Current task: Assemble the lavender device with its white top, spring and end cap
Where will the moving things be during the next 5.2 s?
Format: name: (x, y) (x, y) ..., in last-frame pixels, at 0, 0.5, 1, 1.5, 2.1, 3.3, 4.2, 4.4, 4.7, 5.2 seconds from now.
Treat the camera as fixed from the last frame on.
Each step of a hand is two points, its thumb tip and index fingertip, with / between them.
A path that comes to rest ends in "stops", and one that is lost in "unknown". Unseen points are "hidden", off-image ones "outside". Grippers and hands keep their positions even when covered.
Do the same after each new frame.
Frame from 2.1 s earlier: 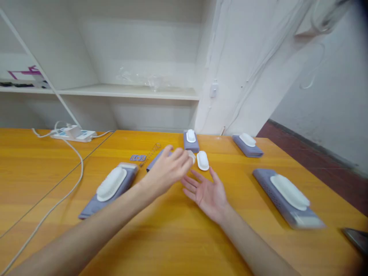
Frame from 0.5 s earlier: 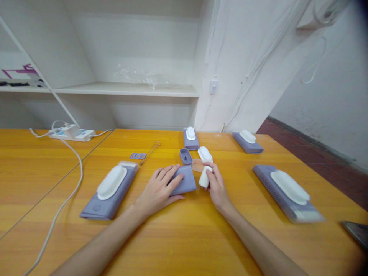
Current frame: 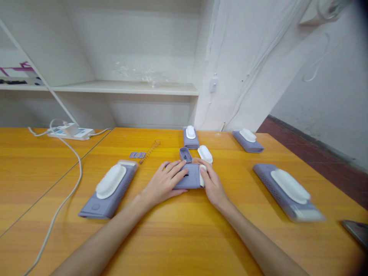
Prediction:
lavender device body: (186, 176) (188, 173) (185, 170) (185, 171) (184, 167) (176, 162) (187, 175) (188, 175) (189, 175) (192, 177)
small white end piece: (202, 176) (202, 169) (200, 168) (199, 170) (198, 164) (189, 155) (203, 176) (203, 175) stops
clear plastic cap: (197, 162) (197, 162) (197, 162) (197, 162) (197, 162) (204, 165) (206, 176) stops
left hand: (185, 190)/(188, 171) (188, 186)/(191, 167) (185, 182)/(186, 164) (184, 183)/(186, 166) (183, 179)/(182, 163) (179, 173)/(174, 156) (185, 188)/(189, 175) (186, 188)/(190, 173) (186, 188)/(190, 172) (189, 191)/(194, 175)
right hand: (202, 167)/(197, 161) (201, 164)/(200, 160) (194, 174)/(197, 159) (190, 182)/(198, 158) (211, 171)/(202, 166) (206, 170)/(207, 171) (200, 167)/(200, 161) (203, 165)/(200, 164) (205, 166)/(202, 163) (196, 169)/(198, 163)

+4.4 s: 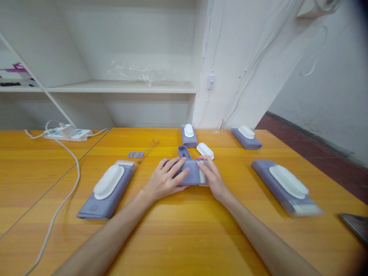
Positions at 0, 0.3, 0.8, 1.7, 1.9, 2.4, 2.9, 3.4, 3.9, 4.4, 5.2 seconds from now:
lavender device body: (186, 173) (187, 173) (190, 176) (190, 172) (203, 157) (217, 154) (223, 152) (220, 153) (211, 157) (192, 166) (192, 168)
clear plastic cap: (204, 173) (204, 173) (204, 172) (206, 169) (218, 172) hidden hidden hidden (227, 168) (209, 164) (210, 169)
hollow lavender end cap: (184, 153) (184, 153) (184, 153) (184, 153) (184, 153) (176, 162) (165, 158) (166, 157) (166, 157) (163, 156) (163, 156)
left hand: (185, 186)/(188, 172) (185, 186)/(188, 171) (187, 189)/(192, 173) (189, 186)/(190, 167) (183, 172)/(175, 150) (181, 169)/(174, 162) (171, 160)/(160, 151) (171, 162)/(163, 150) (175, 164)/(167, 151) (185, 182)/(190, 171) (184, 177)/(190, 167)
right hand: (201, 163)/(199, 161) (203, 163)/(201, 161) (194, 167)/(197, 161) (198, 163)/(199, 160) (219, 156)/(215, 156) (231, 154)/(227, 153) (234, 154)/(231, 151) (233, 155)/(228, 152) (227, 154)/(222, 154) (203, 160)/(205, 159) (204, 149)/(204, 141)

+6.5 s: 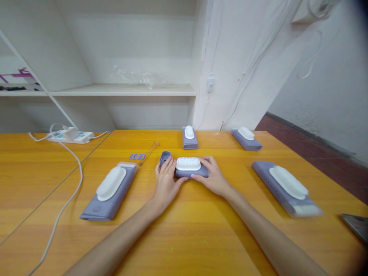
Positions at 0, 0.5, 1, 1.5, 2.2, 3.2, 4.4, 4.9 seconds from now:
lavender device body: (191, 172) (192, 172) (193, 172) (195, 174) (191, 172) (202, 162) stops
clear plastic cap: hidden hidden hidden (212, 169) hidden hidden (221, 163) (221, 163)
white oval brush top: (188, 163) (191, 163) (193, 163) (194, 164) (190, 163) (204, 155) stops
hollow lavender end cap: (164, 158) (164, 158) (164, 158) (167, 157) (163, 157) (171, 152) stops
long metal spring: (149, 153) (149, 153) (149, 153) (149, 153) (149, 153) hidden (213, 165) (213, 162)
small flat lavender plate: (137, 157) (137, 157) (137, 157) (137, 157) (137, 157) hidden (146, 158) (177, 182)
left hand: (186, 177)/(179, 161) (186, 178)/(182, 161) (186, 178)/(185, 166) (170, 166)/(168, 157) (166, 162)/(159, 151) (154, 150)/(155, 143) (175, 167)/(163, 157) (176, 180)/(166, 179)
right hand: (194, 173)/(196, 159) (197, 168)/(198, 159) (193, 173)/(198, 157) (214, 157)/(214, 163) (194, 175)/(202, 166) (206, 163)/(213, 151) (202, 167)/(202, 164) (206, 163)/(203, 164)

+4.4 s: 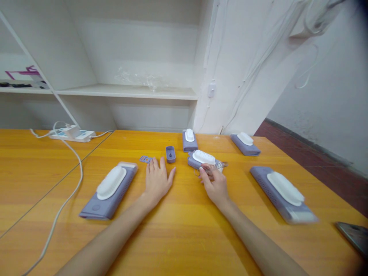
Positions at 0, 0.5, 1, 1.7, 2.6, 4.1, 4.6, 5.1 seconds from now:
long metal spring: (212, 169) (212, 166) (210, 169) (210, 172) (208, 179) (208, 181) (208, 180) (209, 178)
small flat lavender plate: (146, 159) (176, 184) (182, 182) (183, 176) (184, 173) (185, 173) stops
left hand: (174, 169)/(163, 158) (175, 182)/(165, 180) (184, 177)/(179, 174) (185, 180)/(182, 176) (188, 178)/(186, 168) (188, 177)/(191, 174) stops
right hand: (201, 170)/(201, 167) (205, 166)/(202, 167) (203, 170)/(200, 169) (198, 172)/(198, 172) (192, 179)/(192, 172) stops

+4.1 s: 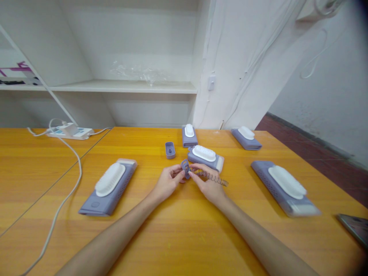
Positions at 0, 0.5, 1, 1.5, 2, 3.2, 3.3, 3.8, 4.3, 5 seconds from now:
long metal spring: (208, 176) (208, 175) (209, 172) (210, 171) (210, 170) (209, 171) (208, 172) (205, 171) (206, 176) (202, 162)
left hand: (188, 172)/(192, 169) (188, 172)/(192, 169) (189, 174)/(191, 168) (188, 173)/(191, 168) (190, 174)/(192, 168) (189, 173)/(191, 169) (189, 173)/(192, 170) (189, 174)/(191, 171) (188, 174)/(189, 174) (189, 173)/(187, 162)

